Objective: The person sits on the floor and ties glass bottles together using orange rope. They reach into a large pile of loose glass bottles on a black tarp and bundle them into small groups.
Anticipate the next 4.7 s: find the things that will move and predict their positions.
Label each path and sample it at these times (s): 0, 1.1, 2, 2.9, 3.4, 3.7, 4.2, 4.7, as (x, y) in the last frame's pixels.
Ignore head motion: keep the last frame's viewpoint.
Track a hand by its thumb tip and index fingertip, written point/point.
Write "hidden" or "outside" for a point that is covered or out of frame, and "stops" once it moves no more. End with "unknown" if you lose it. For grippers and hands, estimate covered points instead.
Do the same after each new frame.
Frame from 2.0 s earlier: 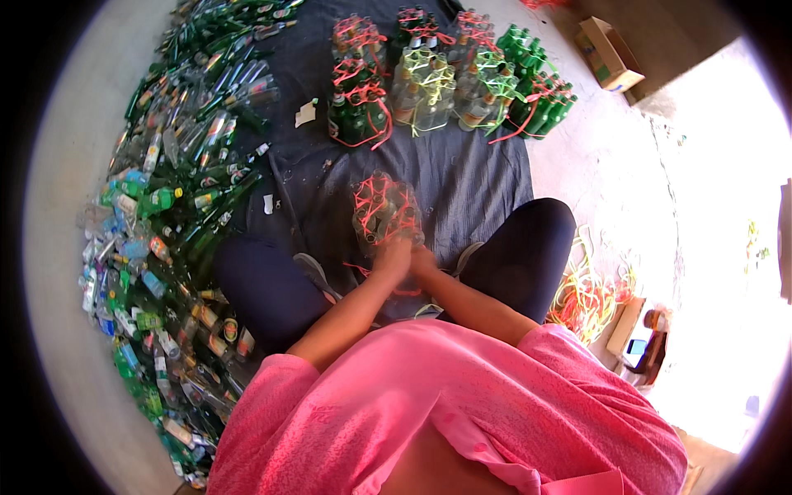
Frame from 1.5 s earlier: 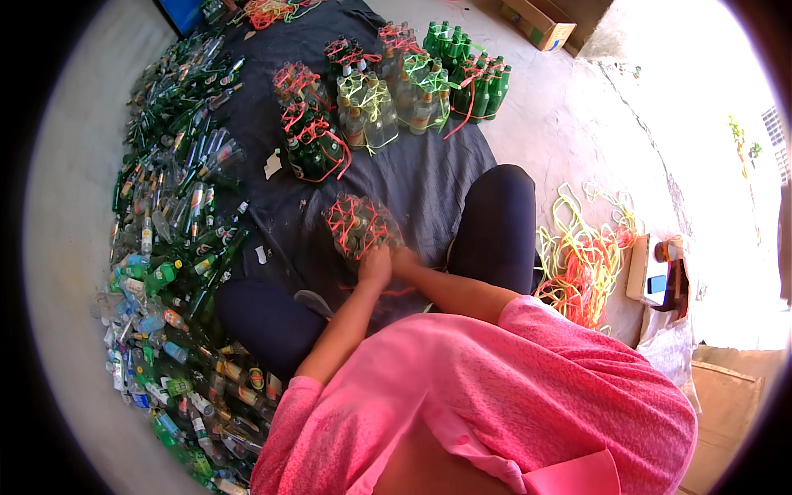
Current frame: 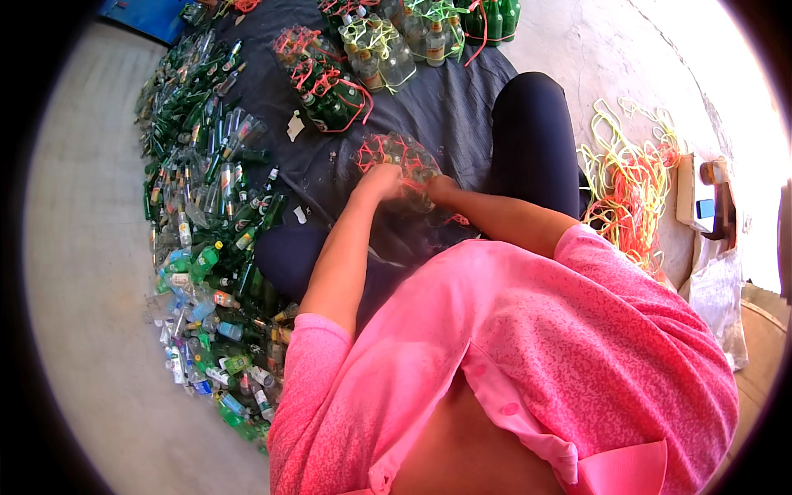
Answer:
left hand: (397, 182)/(397, 182) (400, 163)/(400, 160) (413, 195)/(408, 187) (406, 199)/(401, 194) (418, 192)/(416, 191) (419, 186)/(417, 186) (421, 186)/(418, 187) (417, 193)/(415, 193)
right hand: (424, 189)/(429, 191) (424, 196)/(425, 198) (428, 187)/(430, 190) (424, 190)/(429, 188) (424, 175)/(434, 172) (428, 172)/(435, 170) (429, 175)/(436, 173) (423, 185)/(425, 186)

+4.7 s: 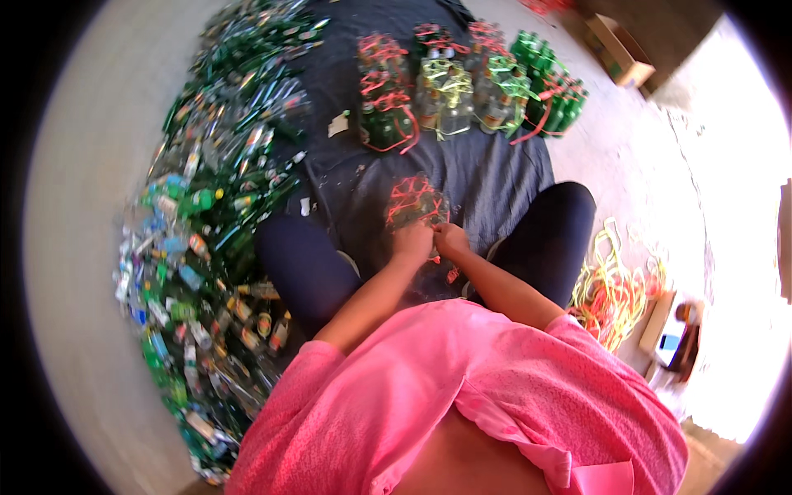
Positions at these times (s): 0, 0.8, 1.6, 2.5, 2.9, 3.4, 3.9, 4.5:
right hand: (432, 233)/(433, 235) (432, 228)/(434, 224) (425, 233)/(425, 233) (435, 238)/(435, 235) (429, 244)/(426, 240) (429, 236)/(437, 233) (441, 254)/(443, 252) (432, 249)/(435, 243)

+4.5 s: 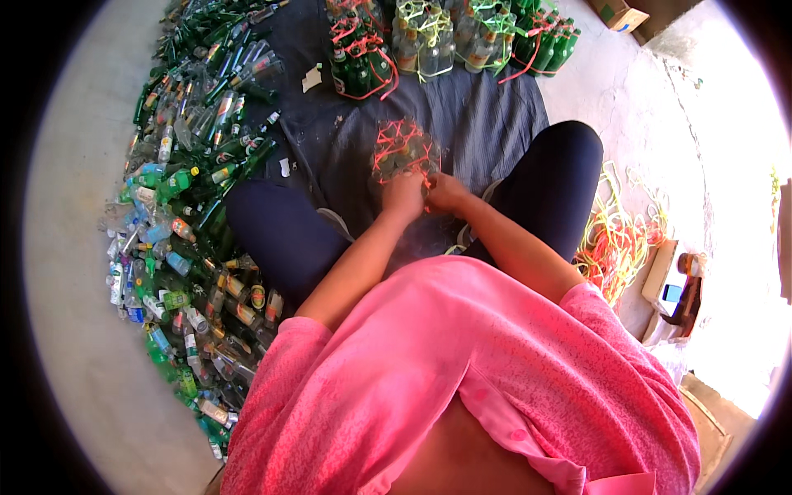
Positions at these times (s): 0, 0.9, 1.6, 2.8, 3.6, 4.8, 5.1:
bundle of clear glass bottles tied with orange rope: (405, 155) (409, 161) (410, 172) stops
left hand: (419, 193)/(422, 183) (429, 189)/(429, 183) (412, 132)/(415, 122) (354, 79)/(356, 65) (353, 78)/(353, 62) (359, 93)/(360, 77) (360, 96)/(362, 78)
right hand: (425, 195)/(428, 189) (443, 201)/(443, 199) (419, 192)/(421, 189) (408, 172)/(406, 167) (422, 198)/(416, 195) (405, 192)/(408, 190) (406, 197)/(408, 194)

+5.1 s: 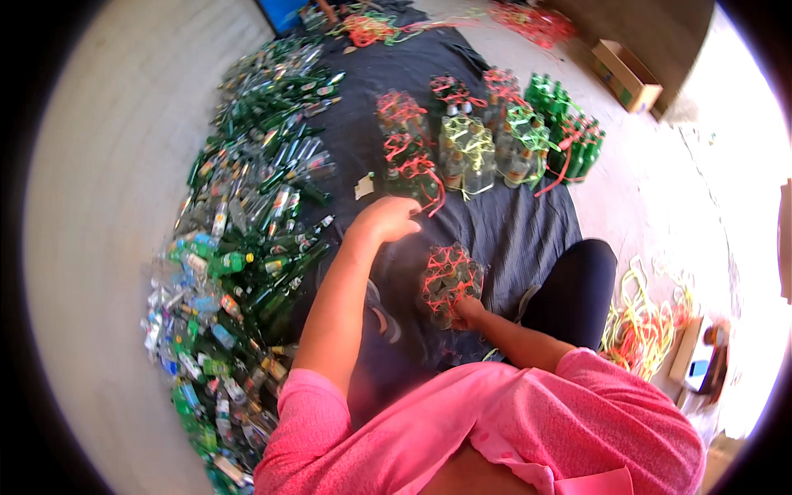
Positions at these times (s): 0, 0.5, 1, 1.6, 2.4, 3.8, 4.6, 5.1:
bundle of clear glass bottles tied with orange rope: (450, 285) (452, 287) (460, 283) (487, 259) (599, 188) (594, 191) stops
left hand: (417, 229)/(418, 210) (425, 223)/(420, 212) (428, 220)/(424, 213) (417, 216)/(418, 199) (392, 239)/(393, 218) (422, 246)/(425, 227) (421, 249)/(426, 229) (434, 243)/(437, 234)
right hand: (449, 311)/(451, 309) (464, 302)/(462, 305) (470, 301)/(470, 302) (496, 276)/(494, 274) (605, 189)/(604, 188) (466, 296)/(451, 280) (448, 289)/(447, 284) (459, 288)/(452, 274)

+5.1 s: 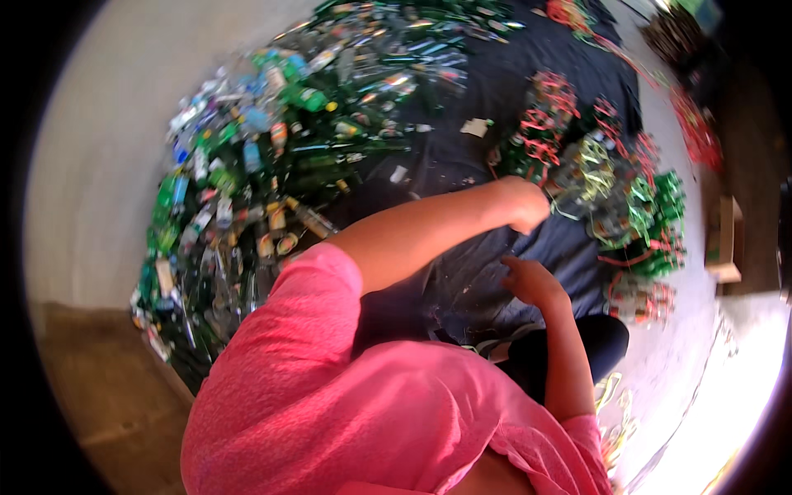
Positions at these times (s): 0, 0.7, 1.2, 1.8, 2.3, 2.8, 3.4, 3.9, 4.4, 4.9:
clear unlabeled glass bottle: hidden (283, 350) (283, 350) (283, 350) (283, 350) (283, 354) (271, 292) (287, 149) (496, 222) (489, 246)
left hand: (519, 228)/(525, 222) (567, 209)/(571, 202) (555, 175)/(555, 166) (324, 196)/(325, 200) (350, 368)/(349, 371) (311, 339)/(306, 328) (291, 310)/(287, 306) (273, 142)/(268, 131) (498, 206)/(495, 194) (494, 243)/(493, 231)
right hand: (504, 280)/(505, 263) (519, 288)/(519, 272) (516, 282)/(517, 269) (521, 265)/(521, 252) (519, 265)/(519, 256) (520, 280)/(521, 271) (520, 269)/(519, 261) (520, 269)/(521, 258) (522, 267)/(528, 253) (524, 278)/(526, 265)

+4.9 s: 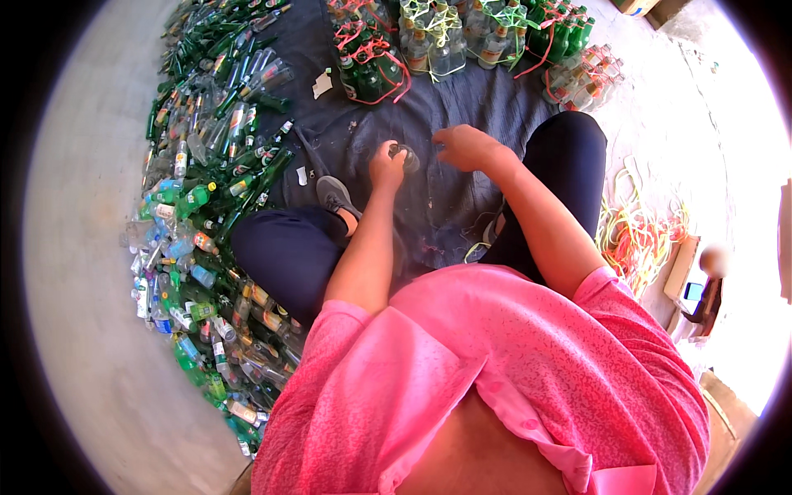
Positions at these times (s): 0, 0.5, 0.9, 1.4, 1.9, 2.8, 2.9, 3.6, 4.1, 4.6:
left hand: (405, 152)/(396, 144) (405, 153)/(396, 139) (400, 152)/(393, 140) (395, 154)/(389, 134) (303, 100)/(305, 102) (289, 174)/(286, 168) (298, 181)/(295, 173) (319, 177)/(323, 169) (309, 165)/(316, 156) (275, 174)/(273, 158)
right hand: (445, 156)/(438, 144) (447, 156)/(440, 146) (442, 160)/(439, 146) (439, 157)/(437, 144) (441, 158)/(433, 147) (439, 331)/(439, 331) (439, 326)/(438, 325) (474, 75)/(470, 72) (482, 67)/(476, 59) (460, 80)/(456, 76)

